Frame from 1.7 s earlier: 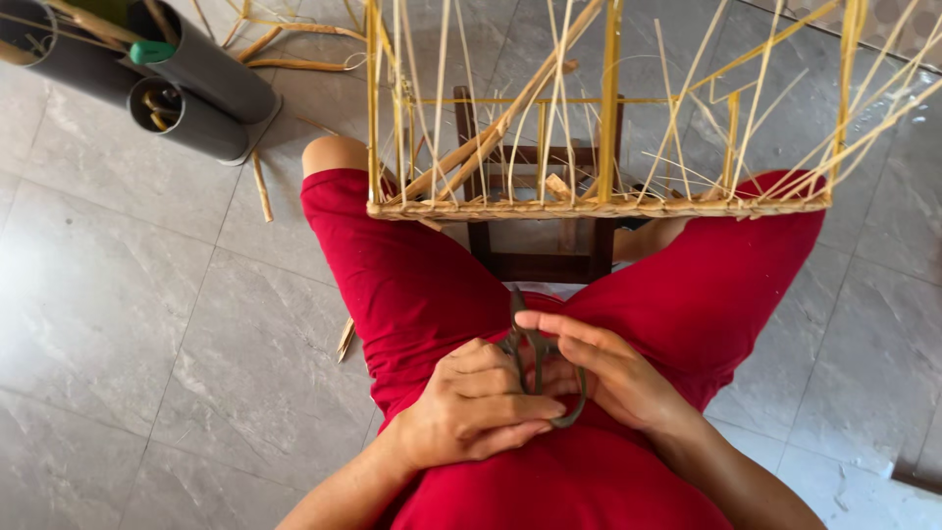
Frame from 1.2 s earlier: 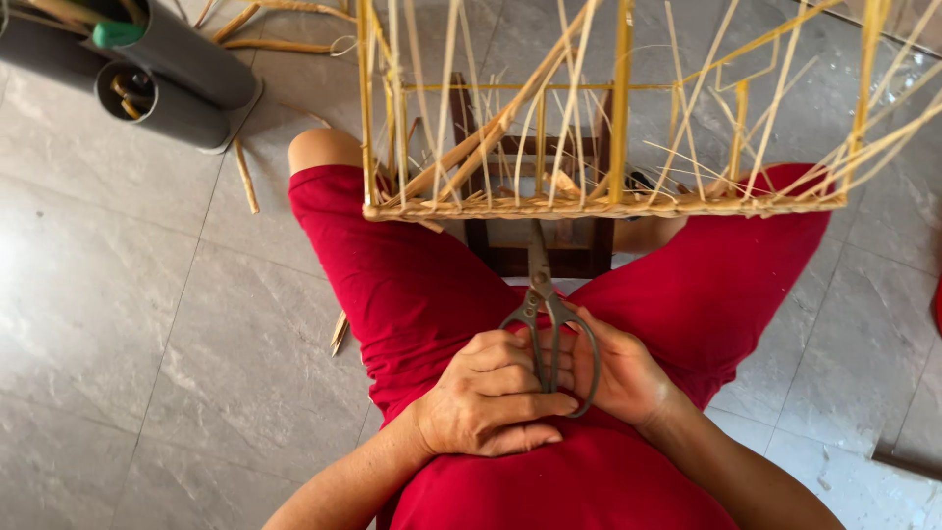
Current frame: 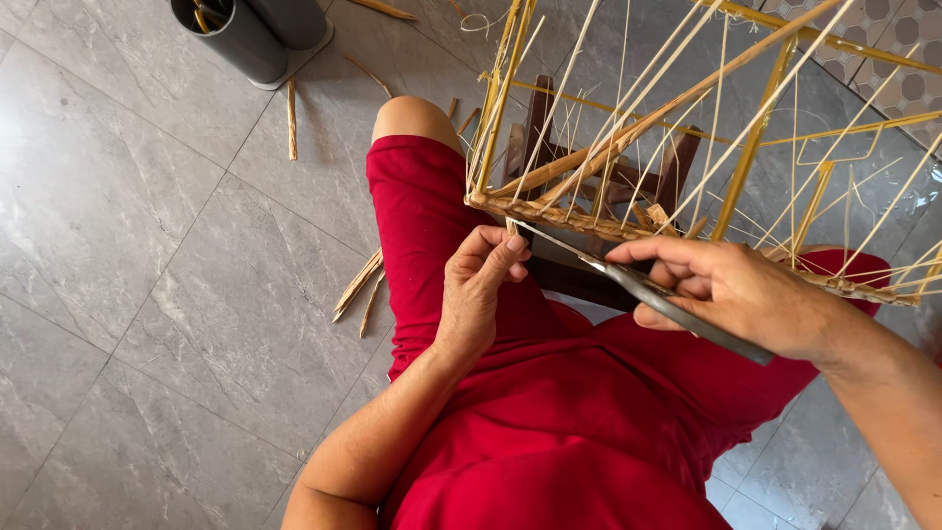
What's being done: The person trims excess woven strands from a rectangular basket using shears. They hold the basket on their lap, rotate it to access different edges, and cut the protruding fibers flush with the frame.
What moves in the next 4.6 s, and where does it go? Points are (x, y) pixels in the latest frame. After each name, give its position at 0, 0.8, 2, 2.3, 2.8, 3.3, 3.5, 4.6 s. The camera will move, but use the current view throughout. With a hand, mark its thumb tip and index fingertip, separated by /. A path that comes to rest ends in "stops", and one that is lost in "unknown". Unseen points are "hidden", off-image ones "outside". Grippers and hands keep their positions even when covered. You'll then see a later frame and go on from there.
metal shears: (626, 277) (643, 322) outside outside outside outside outside (893, 476)
woven rectangular basket with yellow frame: (692, 191) (697, 193) (729, 104) (715, 109) (711, 107) (829, 65) (866, 111) (611, 261)
left hand: (513, 241)/(519, 244) (469, 237)/(464, 214) outside outside outside outside outside (355, 327)/(362, 314)
right hand: (639, 313)/(611, 259) (672, 372)/(628, 287) (940, 190)/outside outside outside outside outside (896, 455)/(928, 455)

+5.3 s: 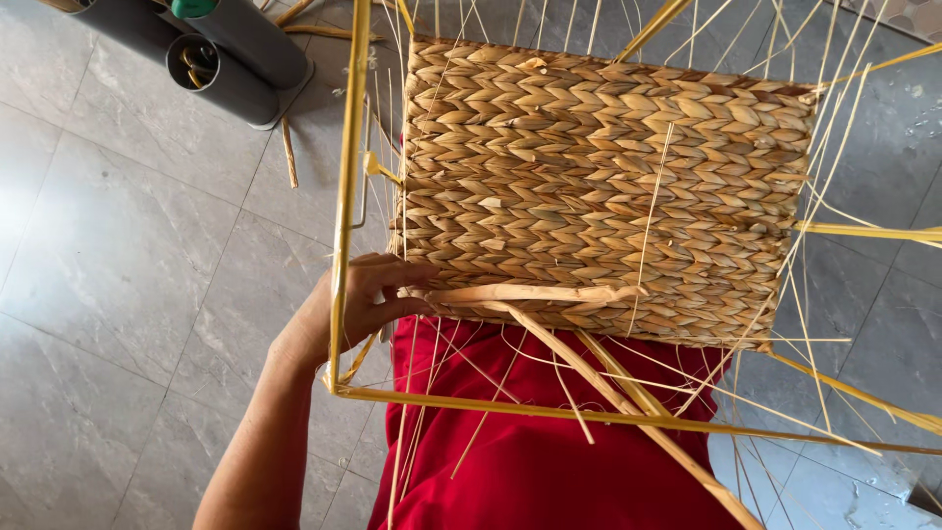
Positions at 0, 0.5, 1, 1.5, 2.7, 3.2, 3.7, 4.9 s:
metal shears: (761, 285) (666, 216) (541, 168) (534, 201) (514, 216) (493, 222) (484, 222) (615, 144)
woven rectangular basket with yellow frame: (596, 199) (593, 183) (579, 187) (577, 167) (570, 163) (576, 161) (569, 157) (560, 166)
left hand: (425, 305)/(431, 268) (325, 190)/(333, 183) (397, 203)/(381, 205) (349, 190)/(325, 162) (373, 196)/(375, 196) (391, 224)/(389, 202) (384, 225)/(379, 202) (358, 101)/(369, 84)

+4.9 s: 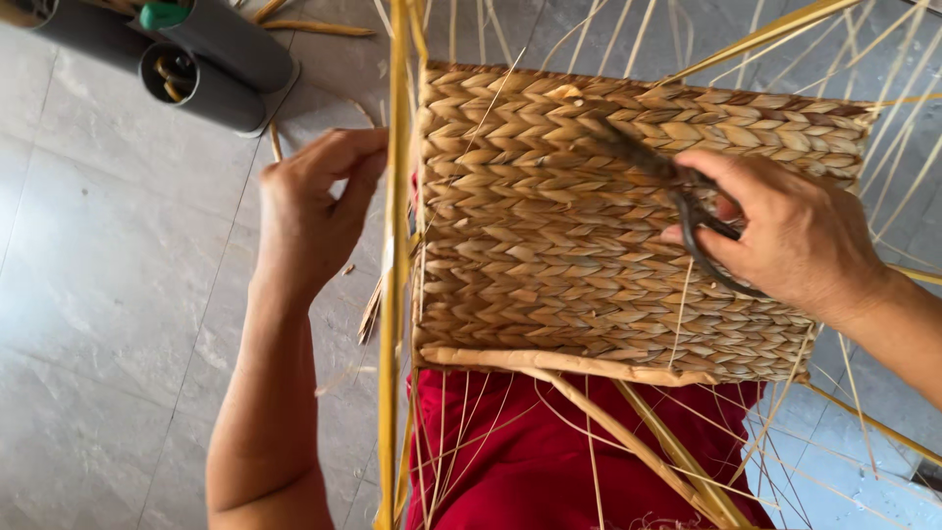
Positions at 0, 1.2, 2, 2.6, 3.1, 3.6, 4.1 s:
metal shears: (677, 183) (675, 177) (638, 153) (619, 153) (700, 178) (662, 206) (689, 226)
left hand: (382, 157)/(395, 138) (601, 62)/(591, 65) (553, 82)/(550, 78) (549, 76)/(545, 73) (534, 103)/(545, 92) (586, 149)/(579, 135) (571, 158)/(575, 149)
right hand: (668, 241)/(686, 168) (660, 225)/(683, 152) (630, 203)/(647, 127) (605, 201)/(623, 127) (675, 231)/(711, 162) (669, 257)/(670, 182) (694, 281)/(701, 203)

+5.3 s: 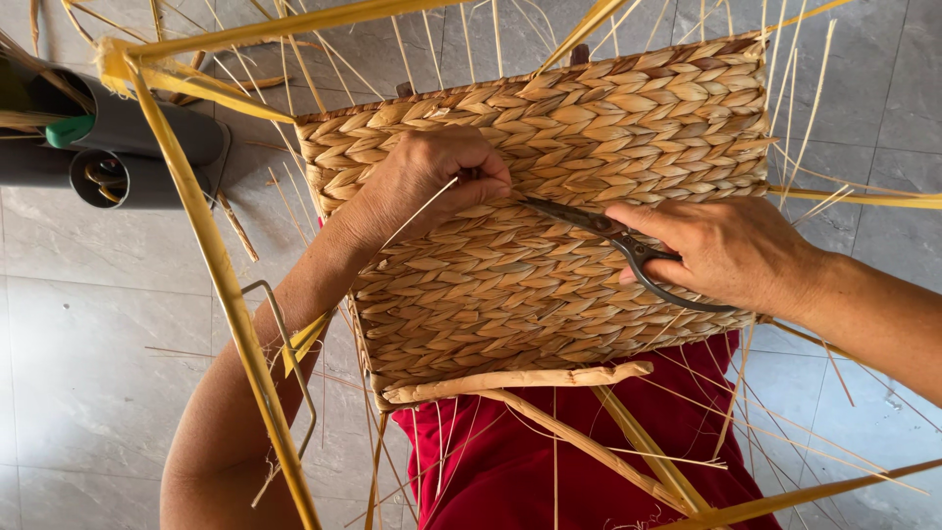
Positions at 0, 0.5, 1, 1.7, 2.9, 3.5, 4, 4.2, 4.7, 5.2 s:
metal shears: (618, 234) (930, 213) outside outside (850, 126) (848, 119) (839, 119) (836, 118) (922, 166) (840, 118)
left hand: (508, 181)/(498, 180) (282, 193)/(282, 193) unknown
right hand: (637, 283)/(612, 210) (839, 196)/(860, 100) outside (937, 329)/(926, 264) (849, 186)/(880, 105) (841, 183)/(883, 93) (823, 185)/(876, 97) (815, 183)/(869, 95) (915, 209)/outside (833, 184)/(875, 97)

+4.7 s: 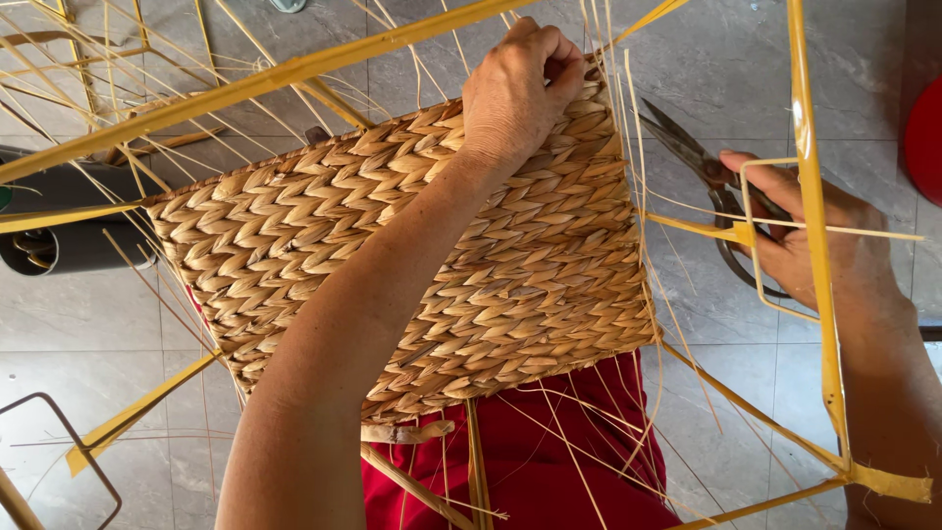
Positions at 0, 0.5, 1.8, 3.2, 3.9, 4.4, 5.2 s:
metal shears: (717, 180) (659, 139) (673, 163) (696, 181) (705, 237) (697, 191) (639, 245)
left hand: (576, 68)/(568, 69) (570, 58)/(561, 63) (536, 62)/(533, 59) (539, 118)/(543, 123) (561, 166)/(558, 165) (564, 165)/(562, 163) (561, 172)/(558, 170)
right hand: (723, 218)/(724, 154) (670, 197)/(678, 120) (674, 208)/(679, 130) (681, 230)/(687, 162) (702, 284)/(706, 220) (710, 227)/(693, 172) (648, 293)/(651, 223)

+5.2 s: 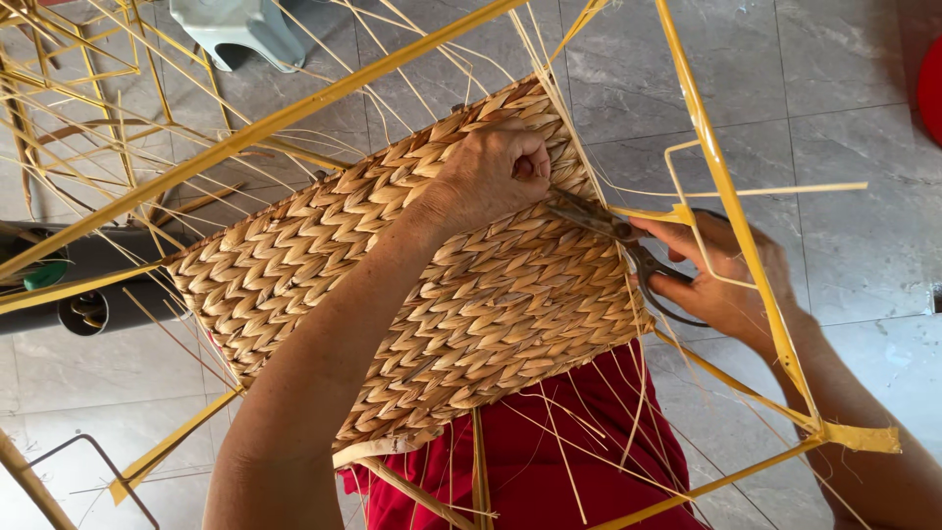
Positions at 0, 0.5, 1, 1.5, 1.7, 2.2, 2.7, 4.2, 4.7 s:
metal shears: (626, 237) (606, 233) (662, 265) (666, 287) (655, 278) (658, 279) (632, 258) (643, 263) (630, 300)
woven rectangular basket with yellow frame: (439, 277) (432, 270) (435, 274) (434, 270) (438, 272) (437, 277) (423, 276) (425, 274) (406, 273)
left hand: (539, 179)/(535, 177) (549, 173)/(540, 172) (524, 171)/(520, 163) (586, 239)/(581, 233) (599, 231)/(597, 222) (554, 240)/(541, 226) (573, 210)/(569, 208) (528, 196)/(527, 197) (506, 292)/(498, 281)
right hand: (643, 283)/(633, 214) (622, 277)/(613, 210) (669, 312)/(671, 242) (675, 325)/(672, 264) (669, 317)/(662, 258) (662, 322)/(665, 258) (648, 302)/(636, 236) (661, 315)/(645, 243) (665, 342)/(612, 275)

